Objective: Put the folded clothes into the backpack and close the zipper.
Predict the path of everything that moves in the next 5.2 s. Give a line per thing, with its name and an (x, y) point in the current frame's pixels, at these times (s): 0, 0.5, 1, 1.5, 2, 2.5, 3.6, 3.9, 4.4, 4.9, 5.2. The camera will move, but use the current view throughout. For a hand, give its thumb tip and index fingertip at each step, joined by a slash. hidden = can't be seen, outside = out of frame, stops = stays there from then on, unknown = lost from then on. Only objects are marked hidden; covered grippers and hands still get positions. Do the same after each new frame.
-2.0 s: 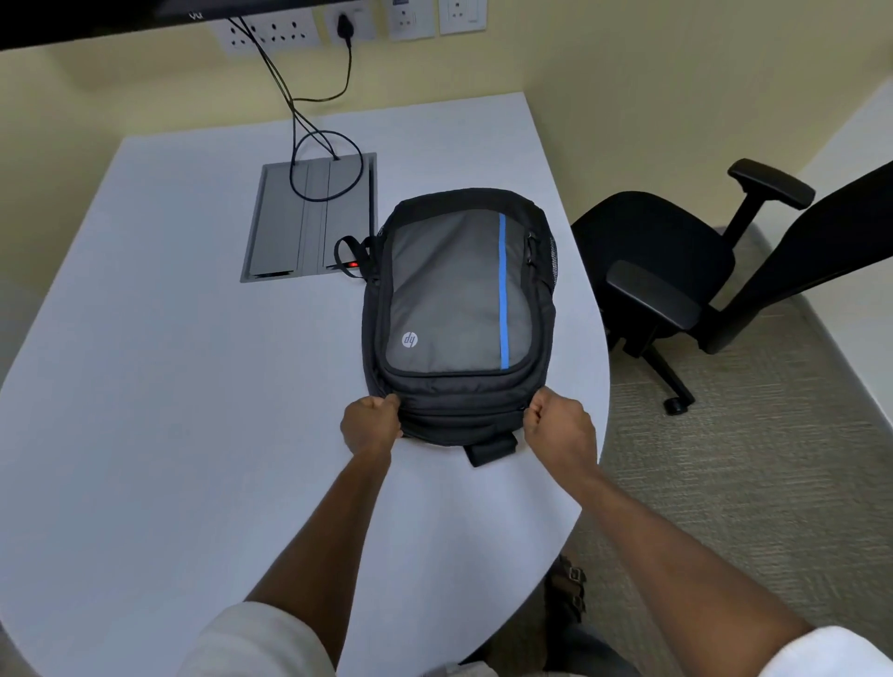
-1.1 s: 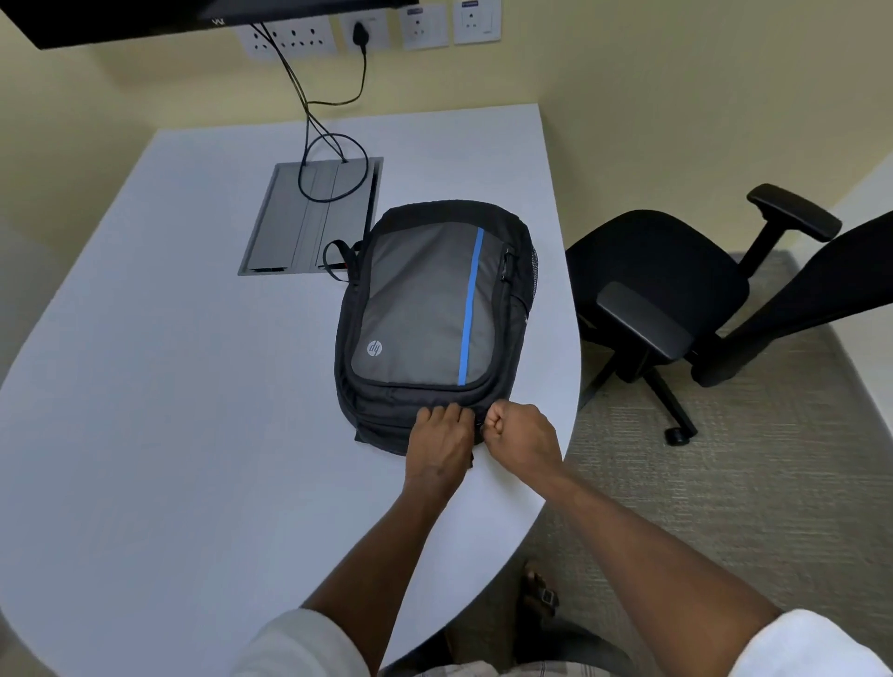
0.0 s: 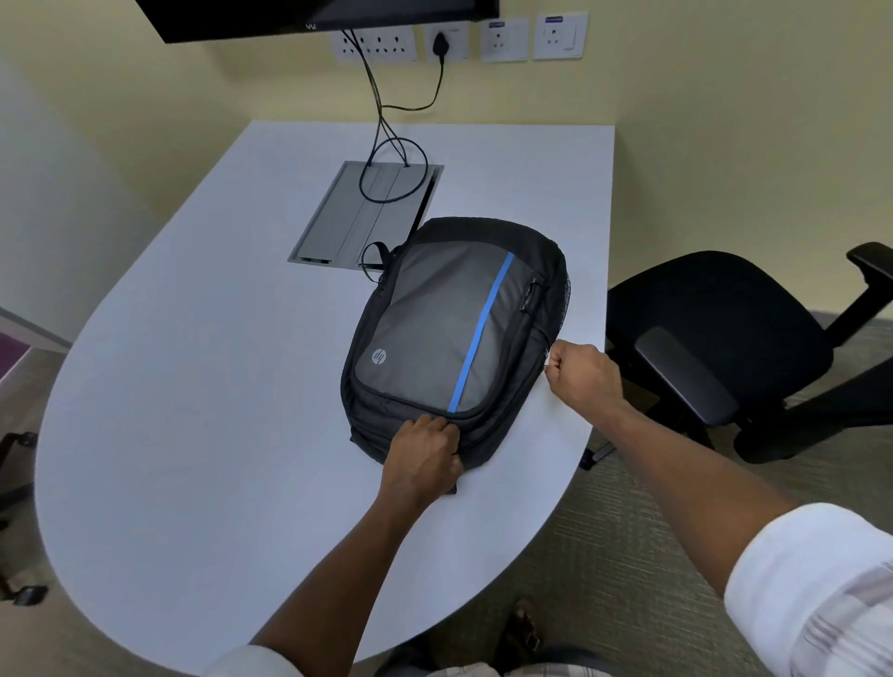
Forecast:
black and grey backpack with blue stripe: (455, 339) (456, 340) (459, 345) (462, 347) (484, 328) (510, 275) (517, 199) (517, 194) (519, 182) (522, 170) (521, 169)
left hand: (440, 466)/(440, 462) (457, 449)/(448, 456) (383, 368)/(359, 357) (385, 363)/(357, 351) (420, 339)/(389, 324) (468, 269)/(433, 264) (484, 189)/(454, 188) (483, 188)/(454, 186) (502, 183)/(483, 162) (519, 200)/(494, 181) (531, 210)/(503, 189)
right hand: (563, 363)/(563, 372) (549, 373)/(563, 363) (494, 362)/(524, 358) (478, 367)/(513, 354) (511, 337)/(542, 316) (550, 269)/(575, 248) (557, 183)/(579, 169) (557, 178)/(581, 166) (557, 170)/(587, 147) (561, 187)/(575, 170) (580, 194)/(586, 180)

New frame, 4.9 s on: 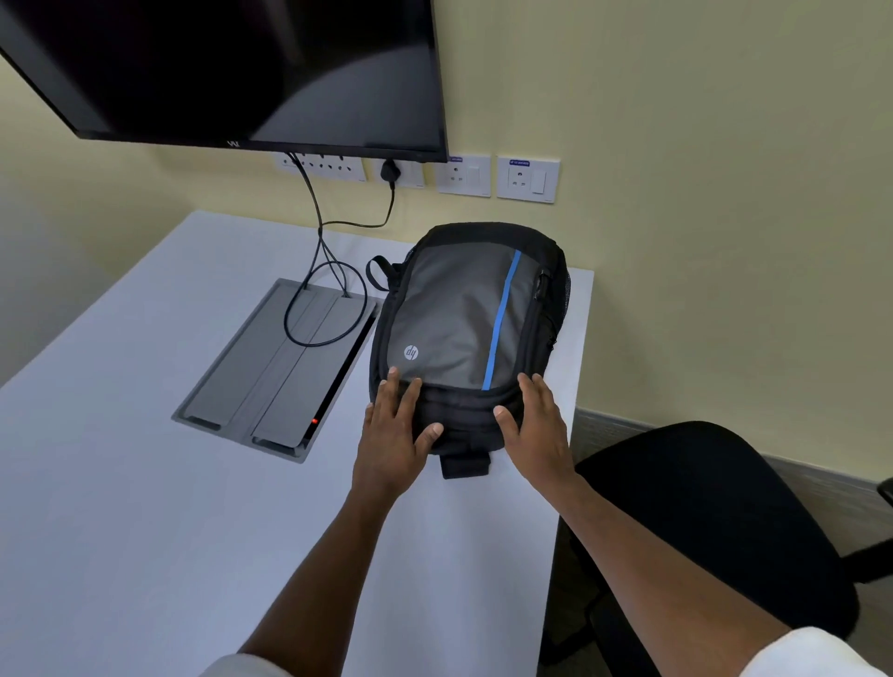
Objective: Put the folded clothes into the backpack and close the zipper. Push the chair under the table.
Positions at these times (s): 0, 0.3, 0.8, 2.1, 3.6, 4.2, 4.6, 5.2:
black office chair: (739, 544) (739, 544) (739, 544) (739, 544) outside outside outside outside
left hand: (439, 422)/(414, 382) (440, 471)/(410, 420) outside/(399, 613) unknown
right hand: (499, 406)/(522, 375) (512, 449)/(528, 416) outside/(538, 618) unknown

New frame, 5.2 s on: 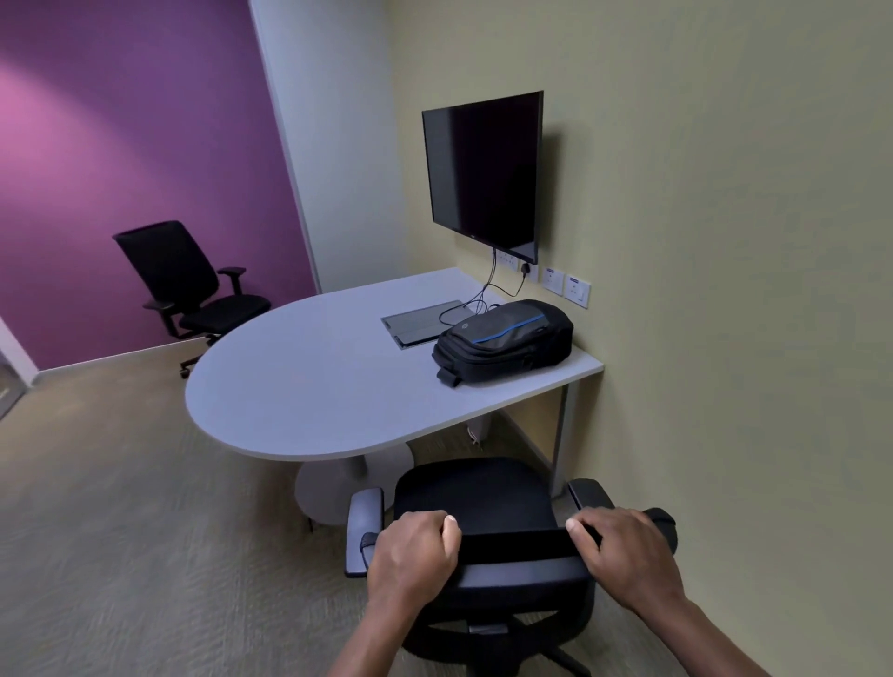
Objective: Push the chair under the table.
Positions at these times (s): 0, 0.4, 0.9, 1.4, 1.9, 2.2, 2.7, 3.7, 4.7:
black office chair: (491, 556) (503, 524) (498, 478) (498, 433) (503, 412) (512, 400) (515, 383) stops
left hand: (449, 516)/(428, 548) (458, 489)/(442, 517) (464, 440)/(459, 459) (461, 402)/(466, 405) (468, 380)/(475, 382) (474, 368)/(481, 370) (477, 351)/(482, 354) (481, 346)/(482, 357) (495, 349)/(493, 362)
right hand: (574, 519)/(576, 533) (567, 483)/(568, 496) (554, 429)/(557, 446) (545, 385)/(546, 398) (544, 356)/(551, 371) (547, 345)/(550, 358) (542, 329)/(542, 342) (541, 326)/(541, 342) (524, 337)/(529, 353)

